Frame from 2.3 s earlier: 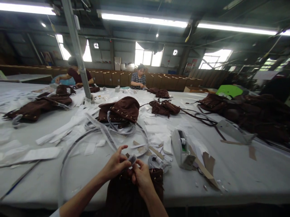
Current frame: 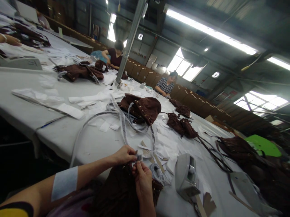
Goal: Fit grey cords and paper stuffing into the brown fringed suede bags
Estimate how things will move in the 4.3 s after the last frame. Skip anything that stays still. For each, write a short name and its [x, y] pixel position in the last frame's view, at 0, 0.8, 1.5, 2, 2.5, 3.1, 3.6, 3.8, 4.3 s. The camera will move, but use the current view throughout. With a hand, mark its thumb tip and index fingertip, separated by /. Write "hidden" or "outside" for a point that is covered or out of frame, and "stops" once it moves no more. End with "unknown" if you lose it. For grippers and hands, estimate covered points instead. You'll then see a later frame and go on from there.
small greyish paper wrap: [138, 158] [141, 161] [139, 162] [141, 163] [138, 162] [136, 160] [137, 164] stops
left hand: [139, 158]/[137, 161] [139, 161]/[137, 163] [135, 160]/[137, 164] [140, 161]/[138, 157] [139, 165]/[139, 155] [138, 158]/[133, 158] [140, 160]/[135, 160] [142, 164]/[139, 164] [138, 169]/[140, 168]
right hand: [137, 160]/[136, 160] [140, 165]/[140, 154] [140, 165]/[140, 157] [142, 158]/[141, 156] [140, 155]/[139, 156] [148, 166]/[146, 157] [144, 173]/[137, 169] [143, 170]/[138, 166] [139, 165]/[141, 165]

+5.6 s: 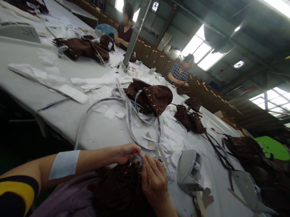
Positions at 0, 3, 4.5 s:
brown fringed suede bag: [122, 190] [137, 195] [130, 192]
small greyish paper wrap: [138, 160] [145, 155] [144, 152]
left hand: [143, 157]/[143, 159] [146, 155]/[143, 158] [145, 150]/[142, 154]
right hand: [146, 167]/[142, 157] [194, 196]/[192, 202] [145, 157]/[142, 158]

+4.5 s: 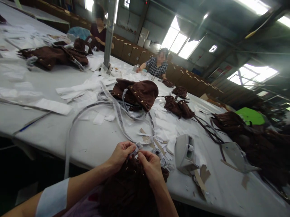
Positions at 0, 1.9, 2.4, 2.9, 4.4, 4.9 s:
brown fringed suede bag: [129, 188] [140, 187] [144, 185] [143, 185] [133, 186] [133, 187]
left hand: [137, 145]/[136, 150] [139, 152]/[137, 150] [138, 149]/[135, 149] [139, 148]/[136, 149] stops
right hand: [138, 152]/[136, 153] [163, 155]/[154, 155] [198, 161]/[194, 164] [195, 172]/[192, 178] [138, 152]/[135, 153] [139, 150]/[137, 152]

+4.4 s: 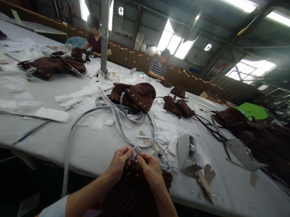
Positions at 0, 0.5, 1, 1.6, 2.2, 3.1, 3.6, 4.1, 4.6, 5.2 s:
brown fringed suede bag: [132, 192] [132, 193] [133, 193] [135, 193] [134, 188] [134, 197] [112, 193] [117, 194] [130, 186] [130, 188]
small greyish paper wrap: [136, 151] [137, 152] [139, 150] [139, 154] [136, 155] [135, 153] [115, 140] stops
left hand: [134, 150]/[135, 154] [135, 150]/[135, 154] [135, 153]/[136, 151] [135, 151]/[130, 140] [137, 140]/[135, 136] [131, 158]/[131, 146] [116, 148]/[116, 134] [133, 174]/[130, 170] [130, 164]/[124, 158] [129, 156]/[122, 155]
right hand: [136, 155]/[134, 157] [137, 153]/[136, 155] [138, 156]/[142, 147] [138, 159]/[146, 147] [128, 162]/[132, 147] [152, 184]/[151, 165] [138, 179]/[138, 167] [145, 177]/[149, 174] [150, 169]/[151, 154] [159, 205]/[162, 213]

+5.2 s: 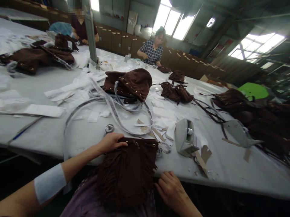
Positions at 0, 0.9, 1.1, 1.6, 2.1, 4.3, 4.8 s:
brown fringed suede bag: [129, 172] [129, 169] [130, 169] [126, 174] [124, 175] hidden hidden
left hand: [127, 143]/[120, 144] [124, 168]/[124, 159] [118, 161]/[116, 159] [135, 142]/[134, 150] [134, 154]/[133, 163] unknown
right hand: [158, 184]/[160, 190] [157, 153]/[157, 155] [157, 154]/[154, 152] [139, 154]/[133, 148] [136, 143]/[135, 159] unknown

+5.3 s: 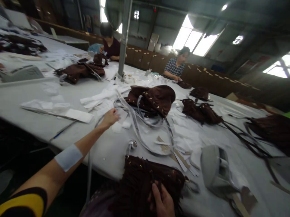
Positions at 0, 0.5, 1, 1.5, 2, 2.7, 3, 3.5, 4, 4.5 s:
brown fringed suede bag: [147, 187] [148, 206] [149, 211] [150, 211] [152, 213] [151, 210] [151, 210] [148, 210] [147, 209] [145, 209]
white tissue paper square: [116, 124] [147, 211] [150, 203] [155, 203] [157, 203] [152, 192] [152, 191] [149, 196] [146, 192] [148, 193]
left hand: [119, 119]/[120, 115] [156, 208]/[154, 208] [155, 194]/[152, 202] [162, 196]/[160, 197] [162, 196]/[160, 195] [163, 190]/[158, 194] [160, 189]/[157, 199] [158, 192]/[153, 188] [153, 195]/[151, 188] [149, 202]/[155, 194]
right hand: [153, 184]/[150, 186] [166, 193]/[164, 186] [168, 195]/[163, 190] [171, 189]/[170, 179] [201, 200]/[189, 198] [163, 207]/[160, 200] [156, 206]/[152, 196] [159, 194]/[155, 206] [151, 185]/[149, 190] [150, 183]/[154, 196]

